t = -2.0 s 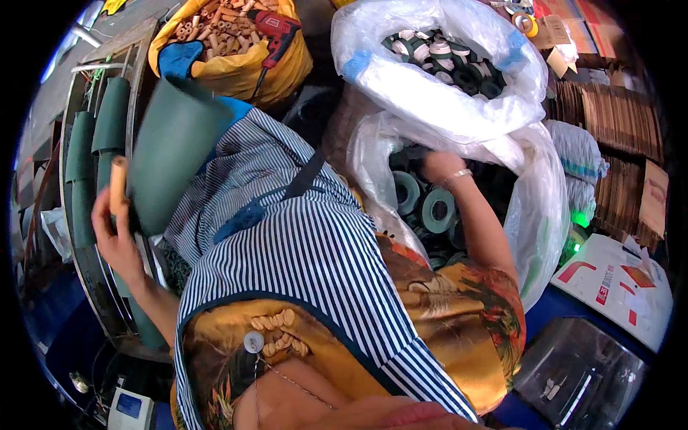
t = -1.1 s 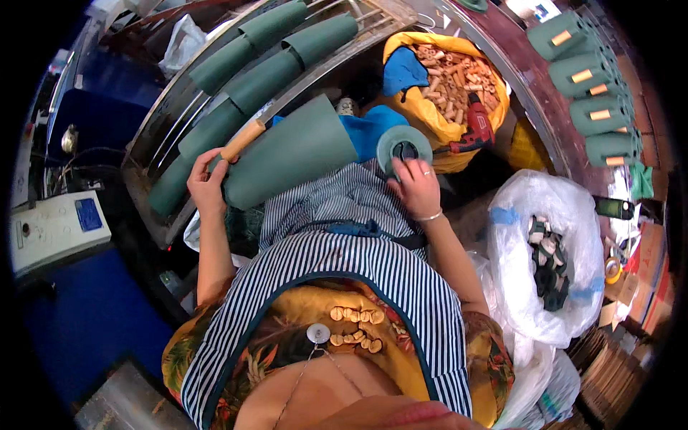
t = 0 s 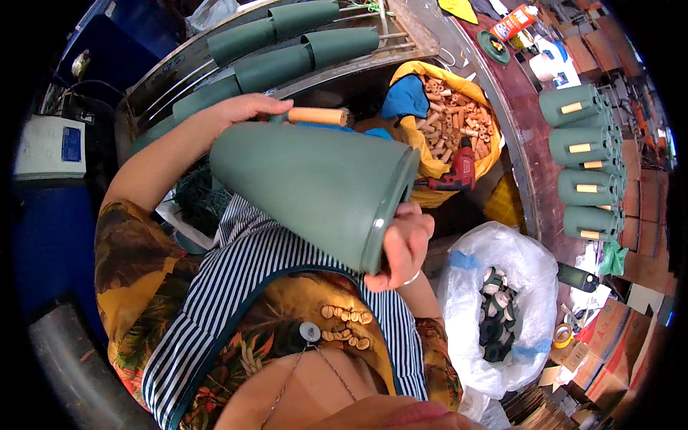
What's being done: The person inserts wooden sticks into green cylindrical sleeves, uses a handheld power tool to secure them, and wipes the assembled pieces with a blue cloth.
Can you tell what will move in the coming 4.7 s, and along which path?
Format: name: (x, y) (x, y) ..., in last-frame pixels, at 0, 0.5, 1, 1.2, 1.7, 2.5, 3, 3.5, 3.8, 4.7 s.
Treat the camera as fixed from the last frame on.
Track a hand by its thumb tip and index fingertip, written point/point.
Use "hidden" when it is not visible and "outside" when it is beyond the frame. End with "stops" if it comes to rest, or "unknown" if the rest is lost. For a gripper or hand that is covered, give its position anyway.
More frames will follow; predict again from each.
green jug with wooden handle: (312, 188) (323, 152) (316, 158) (311, 184) (322, 150) (334, 152) (450, 103) (581, 205) (586, 204) hidden
green ring-shaped base cap: (393, 211) (410, 158) (420, 161) (405, 202) (445, 168) (423, 157) hidden hidden hidden hidden
left hand: (289, 98)/(289, 109) (274, 93)/(276, 86) (249, 92)/(261, 84) (270, 92)/(281, 98) (253, 101)/(260, 81) (287, 113)/(285, 95) (411, 172)/(444, 161) (274, 136)/(279, 121) (275, 130)/(283, 118) (209, 263)/(206, 263)
right hand: (366, 263)/(384, 214) (422, 178)/(413, 145) (413, 203)/(431, 147) (372, 274)/(386, 209) (409, 196)/(417, 151) (430, 165)/(413, 146) (422, 180)/(436, 162) (581, 213)/(575, 216) (585, 192)/(581, 200) (414, 93)/(412, 78)

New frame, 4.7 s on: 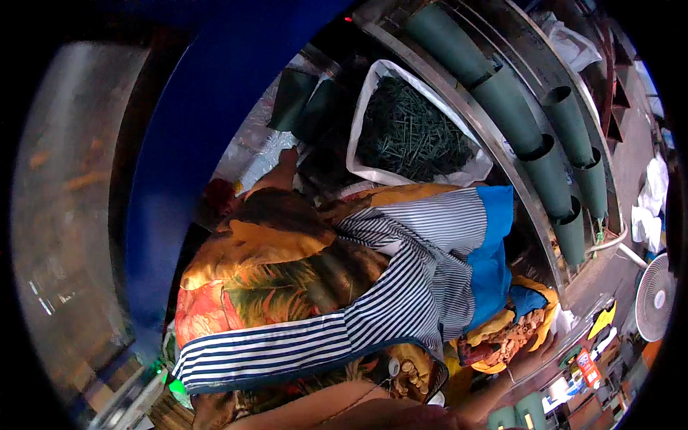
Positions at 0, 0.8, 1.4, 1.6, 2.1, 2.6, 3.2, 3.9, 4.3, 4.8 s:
green cylindrical jug body: (291, 100) (273, 95) (318, 121) (338, 91) (439, 176) (445, 160) (485, 114) (505, 38) (528, 62) (530, 64)
green cylindrical jug body: (570, 233) (570, 233) (570, 233) (570, 233) (570, 233) (570, 233) (570, 233) (570, 233) (570, 233) (553, 223)
left hand: (311, 128)/(308, 122) (260, 118)/(265, 115) (269, 120)/(280, 119) (291, 85)/(306, 87) (429, 123)/(436, 142) (452, 118)/(452, 130) (437, 48)/(452, 64) outside (533, 52)/(528, 34) (533, 53)/(534, 36)
right hand: (541, 337)/(552, 332) (533, 320)/(541, 311) (472, 230)/(477, 213) (448, 216)/(455, 195) (437, 217)/(450, 186) (427, 205)/(432, 167) (494, 245)/(505, 237) (462, 223)/(474, 212) (504, 239)/(523, 227) (577, 246)/(574, 251)

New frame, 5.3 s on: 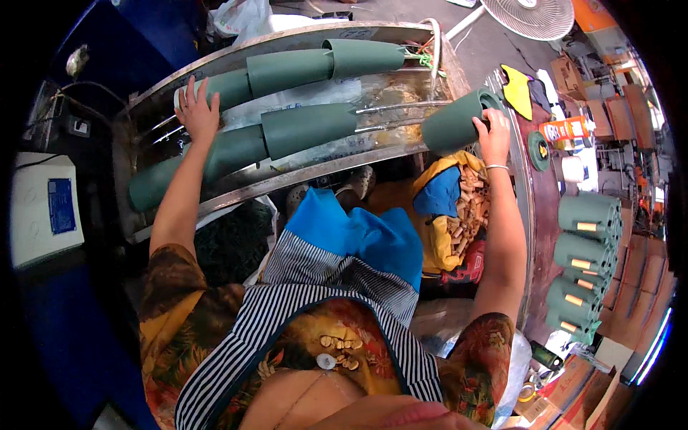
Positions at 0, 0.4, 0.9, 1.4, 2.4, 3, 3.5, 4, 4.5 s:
green cylindrical jug body: (459, 123) (449, 130) (350, 14) (224, 2) (402, 157) (408, 251) (379, 248) (371, 260) (372, 261)
blue cloth: (436, 193) (436, 193) (436, 193) (452, 173) (386, 242) (432, 291) (504, 285) (449, 198) (449, 198)
left hand: (216, 94)/(207, 78) (347, 94)/(348, 70) (289, 18)/(300, 16) (148, 15)/(154, 10) (323, 188)/(344, 178) (364, 329)/(371, 310) (343, 259)/(345, 247) (342, 257)/(344, 242) (344, 250)/(347, 247)
right hand: (478, 116)/(486, 112) (443, 145)/(445, 138) (423, 216)/(425, 204) (453, 182)/(457, 178) (415, 213)/(392, 183) (434, 262)/(436, 243) (515, 286)/(508, 274) (466, 244)/(471, 242) (471, 275)/(463, 268)

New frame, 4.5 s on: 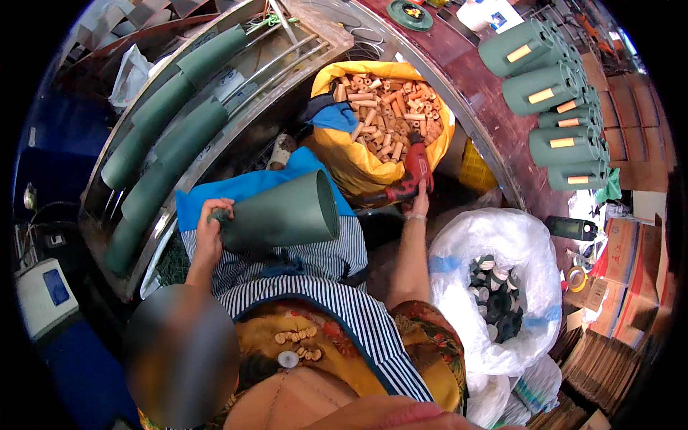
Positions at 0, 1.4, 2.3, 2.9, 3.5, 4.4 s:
green cylindrical jug body: (279, 214) (276, 233) (277, 237) (274, 234) (294, 243) (256, 204)
red power drill: (415, 172) (349, 203) (352, 211) (325, 207) (360, 235) (422, 158)
left hand: (219, 213)/(224, 209) (225, 206)/(241, 213) (228, 215)/(245, 223) (229, 214)/(245, 220) (236, 207)/(254, 215) (217, 208)/(209, 211)
right hand: (424, 181)/(416, 179) (381, 209)/(365, 216) (377, 205)/(363, 226) (347, 200)/(339, 223) (398, 248)/(378, 253) (428, 171)/(436, 179)

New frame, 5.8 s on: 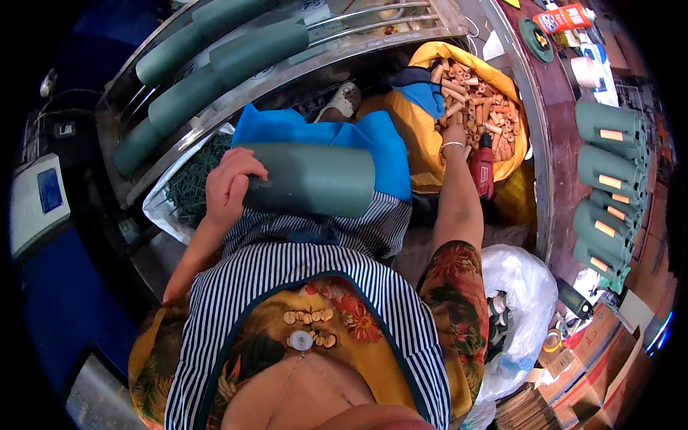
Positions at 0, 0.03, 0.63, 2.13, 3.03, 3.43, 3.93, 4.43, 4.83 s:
green cylindrical jug body: (306, 180) (308, 178) (308, 182) (342, 190) (391, 95) (447, 140) (373, 84) (376, 83) (361, 80)
wooden handle stick: hidden hidden hidden (300, 149) (321, 113) (375, 153) (310, 123) (316, 129) (301, 126)
green and white stopper lid: hidden hidden hidden hidden hidden (508, 251) (435, 183) (457, 182) (451, 165)
left hand: (247, 172)/(258, 173) (248, 171)/(259, 171) (253, 174)/(263, 175) (279, 146)/(302, 128) (314, 133)/(333, 121) (404, 168)/(424, 166) (342, 136)/(369, 135) (353, 141)/(370, 132) (343, 137)/(355, 129)
right hand: (444, 124)/(448, 120) (443, 124)/(448, 120) (447, 108)/(455, 105) (288, 178)/(298, 162) (482, 266)/(489, 270) (484, 250)/(533, 261) (441, 205)/(463, 158) (438, 213)/(508, 170) (408, 193)/(502, 147)

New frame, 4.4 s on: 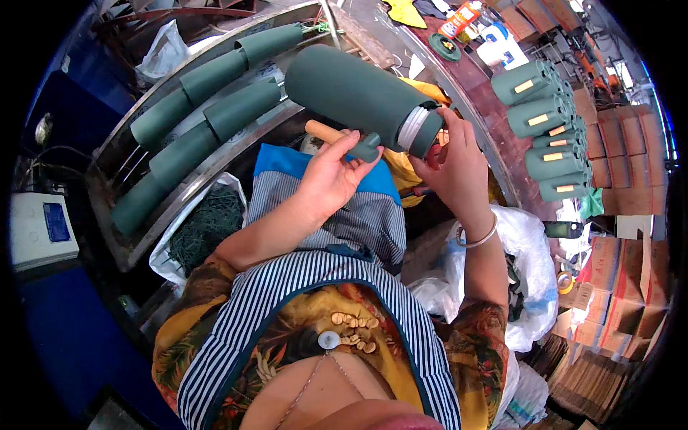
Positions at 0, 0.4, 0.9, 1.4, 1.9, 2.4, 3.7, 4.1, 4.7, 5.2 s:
green cylindrical jug body: (357, 95) (349, 94) (363, 101) (363, 91) (336, 154) (312, 185) (349, 203) (368, 173) (361, 183) (410, 155)
wooden handle stick: (325, 132) (316, 130) (322, 133) (317, 131) (302, 109) (290, 162) (313, 125) (370, 186) (357, 148) hidden
green and white stopper lid: (420, 131) (414, 122) (414, 118) (407, 127) hidden hidden hidden hidden hidden hidden
green ring-shaped base cap: hidden hidden hidden hidden (420, 362) (422, 355) (450, 207) (440, 172) (433, 178) hidden
left hand: (352, 132)/(359, 128) (346, 129)/(350, 126) (348, 127)/(364, 124) (341, 138)/(347, 129) (285, 128)/(288, 108) (263, 174)/(270, 154) (271, 137)/(284, 142) (316, 194)/(318, 172) (320, 171)/(318, 147) (431, 205)/(451, 200)
right hand: (418, 158)/(444, 110) (396, 149)/(436, 102) (398, 160)/(446, 107) (389, 155)/(414, 137) (428, 331)/(433, 334) (405, 356)/(415, 346) (429, 252)/(436, 211) (444, 170)/(426, 151) (442, 177)/(419, 158) (413, 220)/(421, 203)

